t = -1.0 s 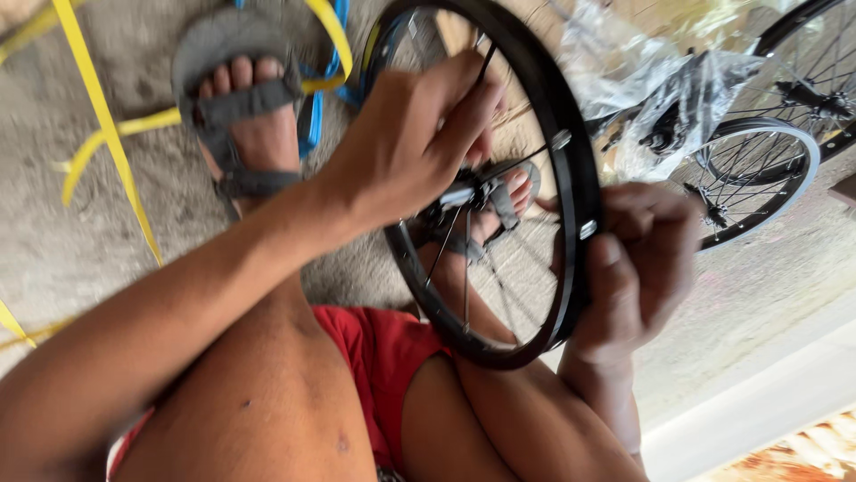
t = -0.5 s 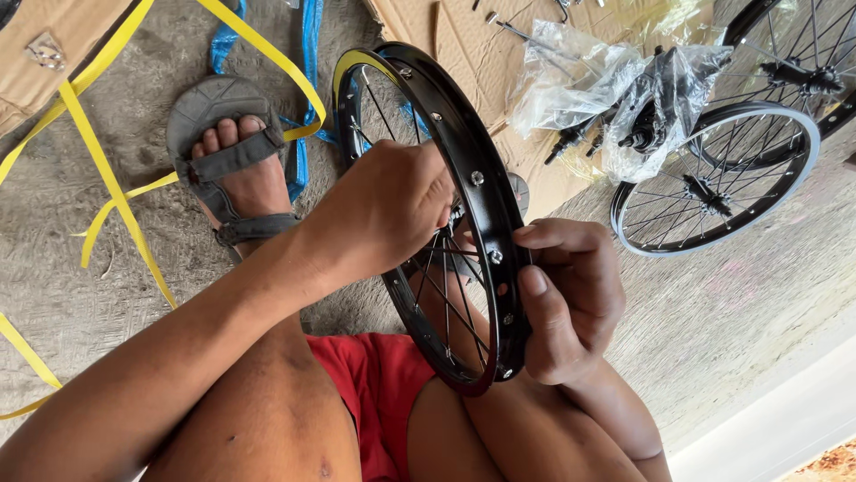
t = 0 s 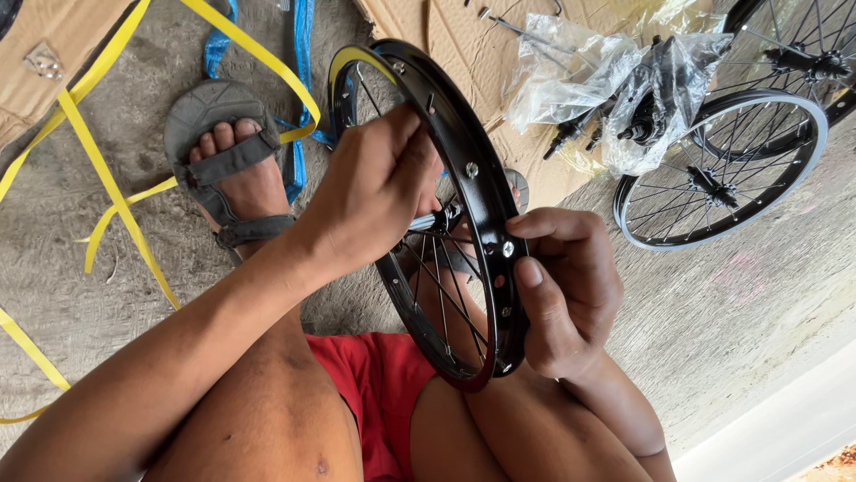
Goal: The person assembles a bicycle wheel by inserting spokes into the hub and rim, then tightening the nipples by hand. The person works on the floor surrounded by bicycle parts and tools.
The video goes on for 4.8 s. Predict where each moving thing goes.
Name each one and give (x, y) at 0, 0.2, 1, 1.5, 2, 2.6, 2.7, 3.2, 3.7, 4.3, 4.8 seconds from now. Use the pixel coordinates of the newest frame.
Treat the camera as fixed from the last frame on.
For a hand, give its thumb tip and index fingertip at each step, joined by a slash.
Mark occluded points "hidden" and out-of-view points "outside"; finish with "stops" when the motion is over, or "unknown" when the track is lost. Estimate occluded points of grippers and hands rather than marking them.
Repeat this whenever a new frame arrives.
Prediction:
small black spoked bicycle wheel: (428, 214) (428, 212) (404, 231) (404, 239) (407, 242) (405, 244) (402, 245) (405, 243) stops
small silver spoke nipple: (483, 12) (483, 12) (483, 12) (478, 10) (471, 34) (453, 99) (445, 121) (436, 126) (454, 145) hidden hidden
left hand: (438, 129)/(441, 149) (413, 99)/(421, 122) (377, 87)/(391, 85) (364, 102)/(403, 76) (377, 111)/(418, 86) (410, 117)/(446, 76) (411, 114)/(447, 72) (427, 120)/(460, 75) (449, 128)/(476, 92) (451, 138)/(486, 102) (464, 145)/(495, 107)
right hand: (534, 262)/(528, 228) (537, 253)/(532, 226) (496, 277)/(487, 204) (470, 7)/outside (468, 8)/(466, 7) (469, 98)/(474, 91) (462, 122)/(464, 113) (445, 135)/(450, 121) (472, 155)/(486, 128) (476, 164)/(516, 142) (506, 167)/(561, 183)

